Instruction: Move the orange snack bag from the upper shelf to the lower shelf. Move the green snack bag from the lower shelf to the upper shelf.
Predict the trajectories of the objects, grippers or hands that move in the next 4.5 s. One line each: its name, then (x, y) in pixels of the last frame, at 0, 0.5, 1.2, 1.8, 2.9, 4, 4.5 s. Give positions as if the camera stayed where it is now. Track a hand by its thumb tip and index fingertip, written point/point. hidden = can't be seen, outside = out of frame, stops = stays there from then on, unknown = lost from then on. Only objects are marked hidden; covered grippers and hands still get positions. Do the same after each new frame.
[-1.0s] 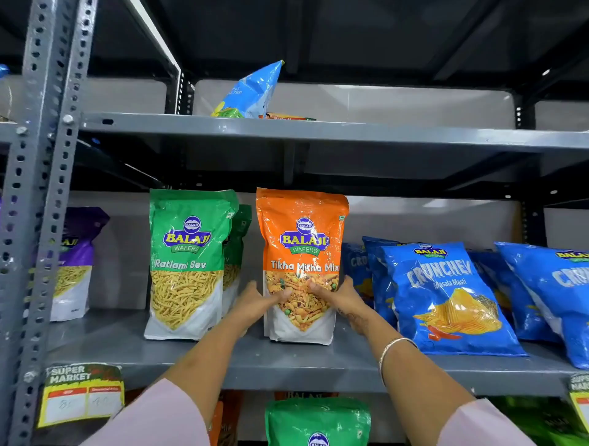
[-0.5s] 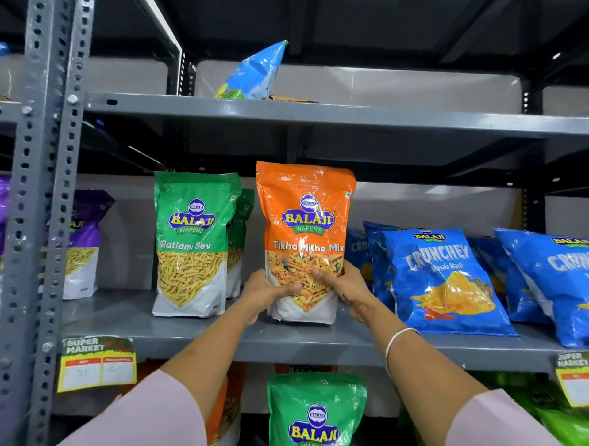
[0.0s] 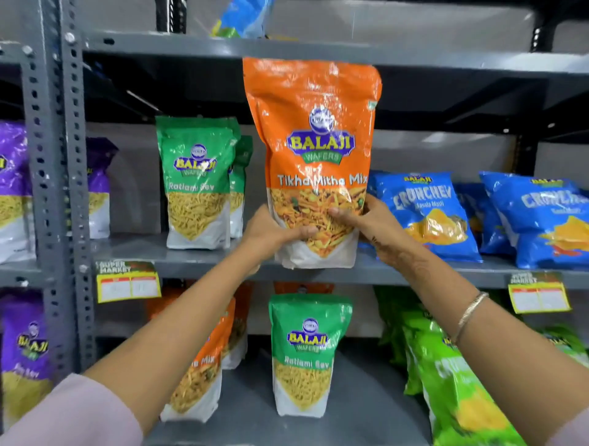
orange Tikha Mitha Mix bag: (315, 163) (350, 306) (377, 356) (379, 351) (377, 358) stops
green Ratlami Sev bag: (307, 354) (307, 354) (307, 354) (307, 354) (290, 350) (287, 162) (303, 180)
left hand: (321, 230)/(296, 204) (362, 396)/(322, 336) (377, 417)/(350, 380) (358, 415)/(344, 414) (281, 402)/(268, 389) (274, 234)/(251, 233) (294, 226)/(273, 226)
right hand: (328, 210)/(334, 197) (369, 375)/(376, 333) (388, 405)/(392, 377) (394, 413)/(401, 418) (296, 410)/(311, 385) (296, 243)/(307, 222) (308, 233)/(317, 227)

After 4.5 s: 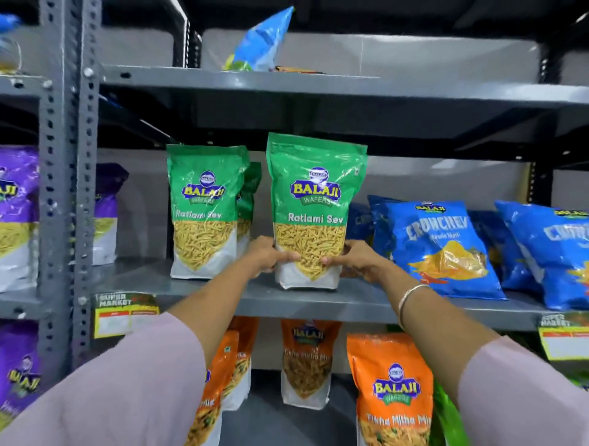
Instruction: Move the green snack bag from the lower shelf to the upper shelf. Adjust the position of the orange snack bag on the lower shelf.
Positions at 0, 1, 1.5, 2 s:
orange Tikha Mitha Mix bag: (394, 405) (394, 405) (390, 396) (381, 395)
green Ratlami Sev bag: (313, 211) (315, 259) stops
left hand: (302, 257)/(280, 257) (351, 368)/(339, 333) outside/(349, 417) (373, 442)/(360, 420)
right hand: (318, 264)/(326, 257) (421, 321)/(458, 311) (408, 445)/(426, 419) (392, 444)/(398, 415)

